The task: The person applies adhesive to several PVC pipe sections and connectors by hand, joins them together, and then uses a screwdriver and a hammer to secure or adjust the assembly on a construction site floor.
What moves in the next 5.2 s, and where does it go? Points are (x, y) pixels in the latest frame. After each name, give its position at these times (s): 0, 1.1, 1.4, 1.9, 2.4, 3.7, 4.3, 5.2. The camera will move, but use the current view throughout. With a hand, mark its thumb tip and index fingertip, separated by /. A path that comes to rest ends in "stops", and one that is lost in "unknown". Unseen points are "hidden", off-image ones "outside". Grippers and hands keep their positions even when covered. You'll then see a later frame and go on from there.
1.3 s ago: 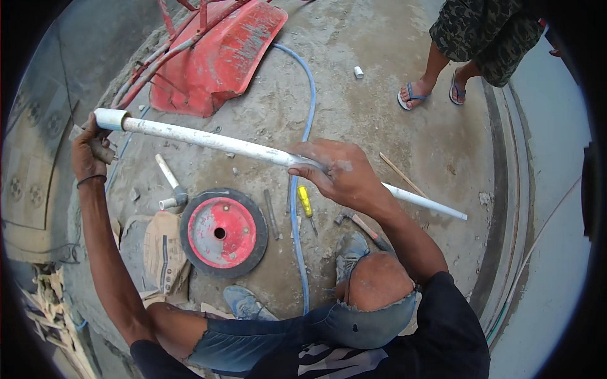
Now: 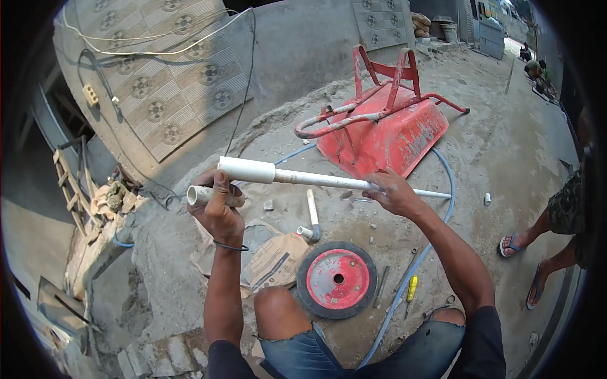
long white PVC pipe: (360, 185) (471, 326) stops
short white PVC sleeve with blue print: (247, 171) (552, 166) (558, 163) (565, 167) (527, 218) (351, 268) (345, 272) (382, 272)
short dirty grey pipe fitting: (214, 197) (537, 133) (548, 134) (552, 68) (552, 68) hidden hidden hidden
left hand: (218, 172)/(220, 173) (559, 147)/(523, 100) (567, 147)/(538, 110) (566, 175)/(535, 112) (448, 274)/(450, 255) (333, 239)/(359, 256) (333, 246)/(359, 256) (383, 269)/(378, 250)
right hand: (372, 196)/(370, 172) (559, 209)/(563, 193) (570, 166)/(571, 139) (562, 178)/(569, 163) (530, 229)/(533, 200) outside (456, 334)/(463, 326) (508, 330)/(493, 307)

